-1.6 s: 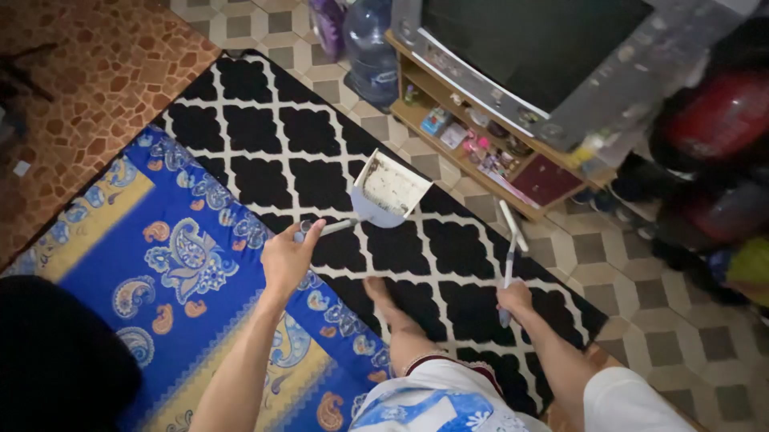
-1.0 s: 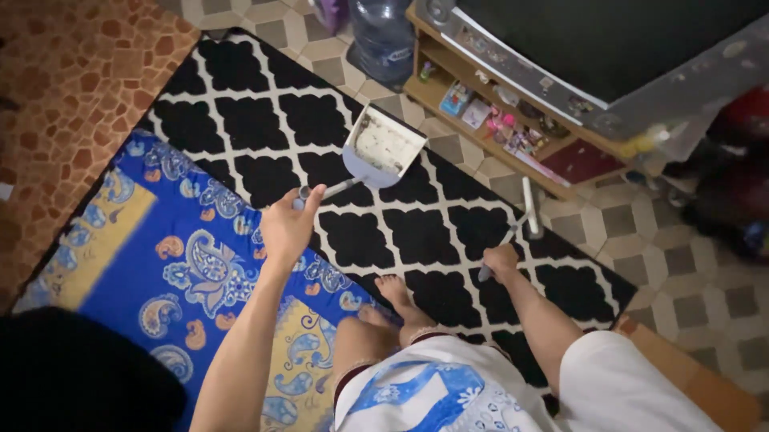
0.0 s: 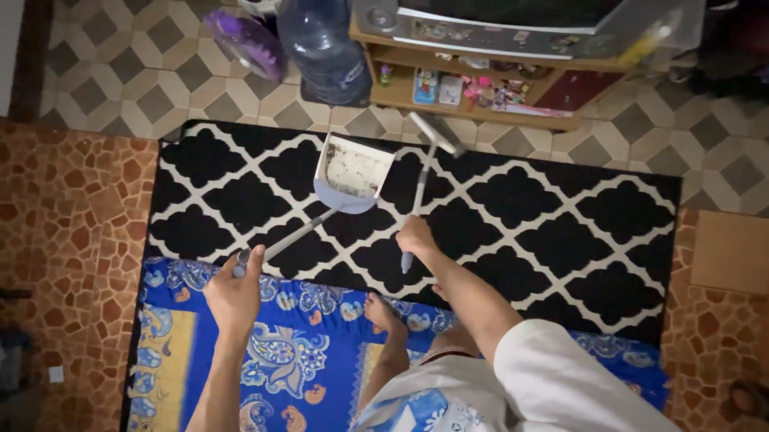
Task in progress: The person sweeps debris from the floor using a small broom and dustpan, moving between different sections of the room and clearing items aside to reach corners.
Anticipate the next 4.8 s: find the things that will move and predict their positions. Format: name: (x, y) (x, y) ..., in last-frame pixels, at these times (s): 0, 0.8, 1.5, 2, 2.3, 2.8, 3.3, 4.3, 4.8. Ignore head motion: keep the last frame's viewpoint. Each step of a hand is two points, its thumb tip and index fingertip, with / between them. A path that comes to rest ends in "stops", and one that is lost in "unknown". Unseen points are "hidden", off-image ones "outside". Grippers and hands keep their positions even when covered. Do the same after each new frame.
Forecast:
white and blue long-handled dustpan: (351, 178) (275, 179) (212, 182) (149, 153) (123, 143) (102, 147) (85, 144) (65, 161) (72, 156)
small white and blue broom: (423, 178) (430, 184) (353, 180) (339, 186) (257, 178) (299, 207) (203, 176) (182, 165) (202, 153)
left hand: (259, 248)/(247, 255) (186, 250)/(172, 259) (109, 248)/(108, 256) (8, 218)/(13, 237) outside outside outside (0, 228)/(8, 239) outside/(4, 204)
right hand: (403, 233)/(407, 232) (418, 222)/(424, 223) (385, 235)/(386, 226) (321, 224)/(335, 226) (245, 233)/(252, 233) (290, 257)/(300, 258) (195, 227)/(201, 225) (209, 201)/(212, 206) (213, 193)/(219, 193)

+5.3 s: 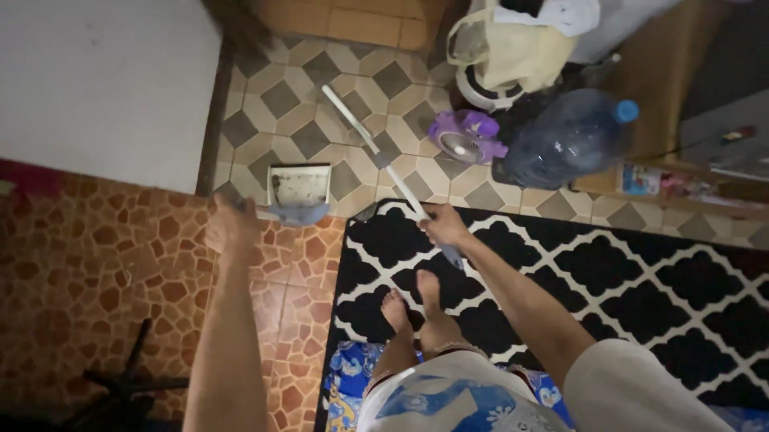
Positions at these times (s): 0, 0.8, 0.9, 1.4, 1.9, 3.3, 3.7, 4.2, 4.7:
white and blue long-handled dustpan: (298, 196) (320, 186) stops
small white and blue broom: (382, 161) (427, 98) (443, 86) (508, 76) (515, 95) (485, 153) (482, 166) (422, 170) (479, 157)
small purple fan: (466, 137) (466, 137) (466, 137) (466, 137) (486, 167) (392, 212) (378, 206) (367, 211) (373, 208)
left hand: (252, 200)/(224, 200) (337, 134)/(311, 105) (392, 130)/(380, 116) (509, 175)/(514, 152) (517, 164)/(515, 154) (392, 227)/(399, 207) (373, 218)/(382, 201) (357, 227)/(368, 201) (369, 220)/(379, 204)
right hand: (421, 224)/(418, 216) (482, 165)/(477, 153) (497, 156)/(490, 143) (576, 159)/(567, 142) (594, 174)/(581, 154) (489, 232)/(490, 228) (506, 235)/(505, 232) (436, 223)/(439, 220) (479, 193)/(482, 200)

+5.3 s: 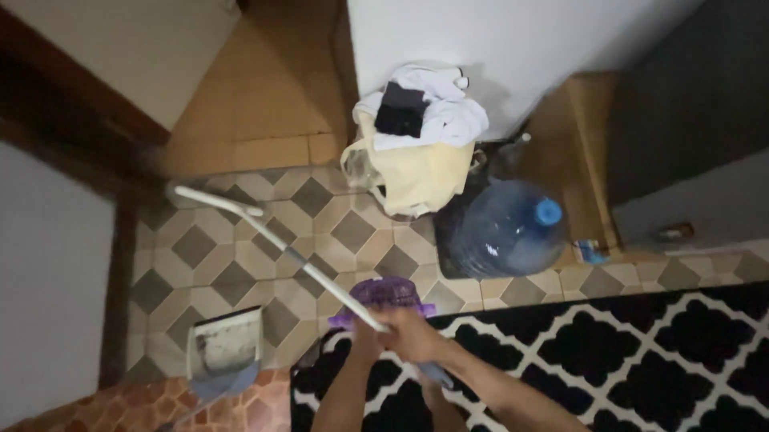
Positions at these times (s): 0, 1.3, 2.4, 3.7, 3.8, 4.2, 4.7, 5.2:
small white and blue broom: (297, 258) (356, 224) (303, 276) outside outside outside outside outside
small purple fan: (384, 302) (420, 275) (405, 265) stops
left hand: (391, 320)/(388, 307) (394, 294)/(388, 272) (316, 329)/(310, 316) outside outside outside outside outside
right hand: (378, 336)/(359, 314) (409, 291)/(405, 270) (352, 318)/(355, 311) outside outside outside outside outside

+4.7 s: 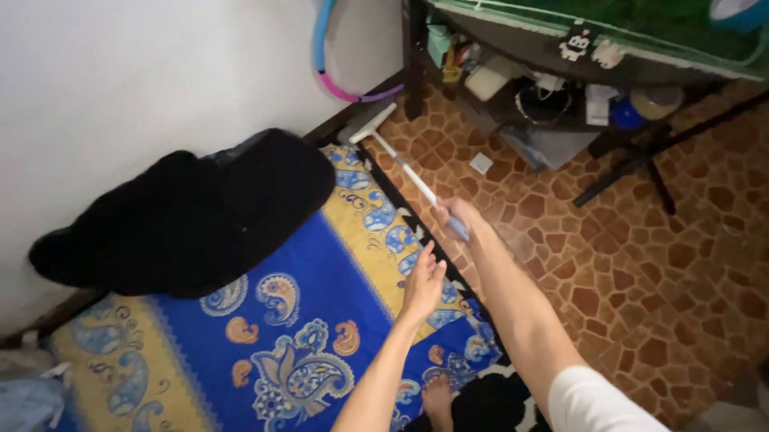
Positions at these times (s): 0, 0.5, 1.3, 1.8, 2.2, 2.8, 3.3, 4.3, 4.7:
small white and blue broom: (400, 162) (484, 208) (553, 260) (547, 238) (630, 334) (599, 345) (655, 388) (731, 325) (674, 240)
small white square paper scrap: (481, 163) (481, 163) (514, 205) (670, 369) stops
left hand: (443, 264)/(431, 243) (543, 279)/(536, 261) (604, 328)/(593, 300) (614, 354)/(600, 325) (638, 387)/(627, 374) (632, 398)/(618, 382) outside outside/(750, 415) (704, 343)/(673, 317)
right hand: (437, 198)/(436, 203) (540, 274)/(527, 279) (603, 340)/(598, 351) (580, 309)/(575, 316) outside outside outside outside (673, 302)/(670, 307)

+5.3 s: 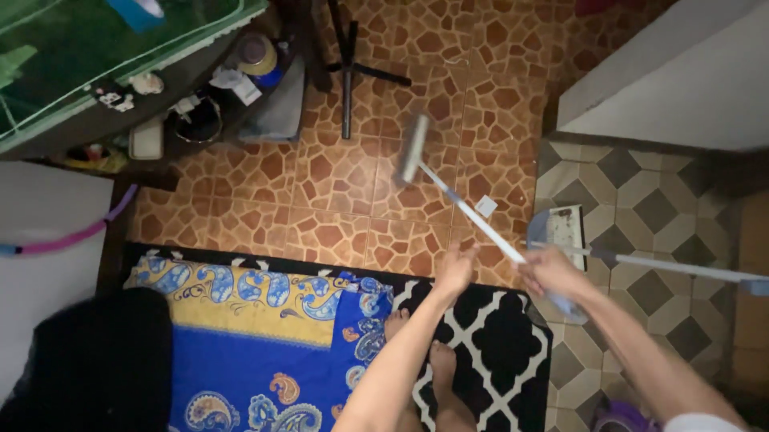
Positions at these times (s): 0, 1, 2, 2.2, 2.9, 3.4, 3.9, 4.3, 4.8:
white and blue long-handled dustpan: (558, 235) (558, 235) (558, 235) (558, 235) (558, 235) (558, 235) (558, 235) (703, 335) (759, 333)
small white and blue broom: (453, 197) (464, 56) (522, 133) (527, 127) (480, 190) (531, 262) (520, 285) (578, 277) (498, 259)
left hand: (475, 244)/(457, 240) (496, 157)/(484, 153) (546, 198)/(538, 198) (545, 204)/(530, 193) (533, 257)/(522, 243) (550, 307)/(533, 296) (687, 302)/(646, 265) outside outside/(739, 276)
right hand: (517, 267)/(509, 266) (493, 137)/(488, 146) (548, 211)/(540, 226) (535, 175)/(527, 183) (508, 261)/(497, 262) (563, 334)/(557, 339) (563, 340)/(565, 347) (601, 335)/(601, 345) (534, 325)/(532, 330)

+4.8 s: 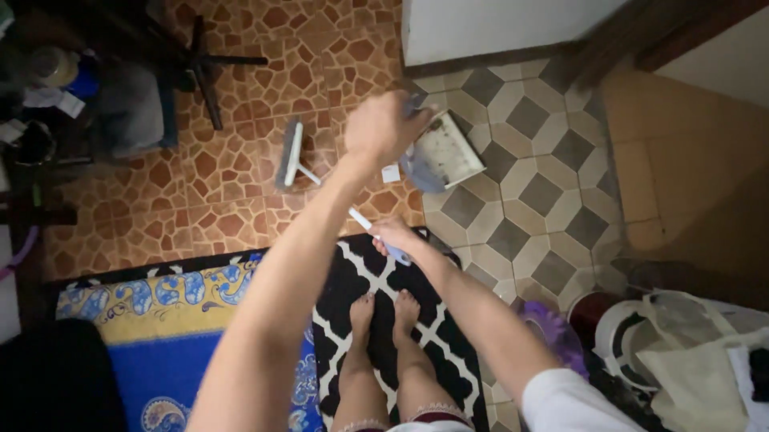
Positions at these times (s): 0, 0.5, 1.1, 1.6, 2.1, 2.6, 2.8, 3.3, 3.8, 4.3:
white and blue long-handled dustpan: (439, 154) (408, 105) (419, 123) (442, 116) (451, 86) (472, 85) (487, 82) (481, 89) (473, 111) (486, 129)
small white and blue broom: (316, 180) (459, 190) (383, 214) (435, 215) (349, 175) (460, 186) (452, 171) (472, 211) (413, 194) (424, 218)
small white square paper scrap: (390, 173) (404, 190) (458, 196) stops
left hand: (435, 112)/(412, 111) (334, 84)/(301, 111) (356, 101)/(323, 121) (369, 90)/(340, 105) (363, 72)/(335, 102) (367, 66)/(336, 102) (366, 67)/(328, 109) (363, 71)/(328, 99) (398, 113)/(366, 118) (385, 125)/(356, 130)
right hand: (370, 229)/(370, 234) (502, 237)/(503, 246) (428, 259)/(426, 263) (482, 293)/(478, 281) (383, 216)/(379, 216) (479, 254)/(475, 260) (456, 202)/(454, 209) (478, 279)/(475, 274) (448, 246)/(447, 253) (461, 288)/(461, 290)

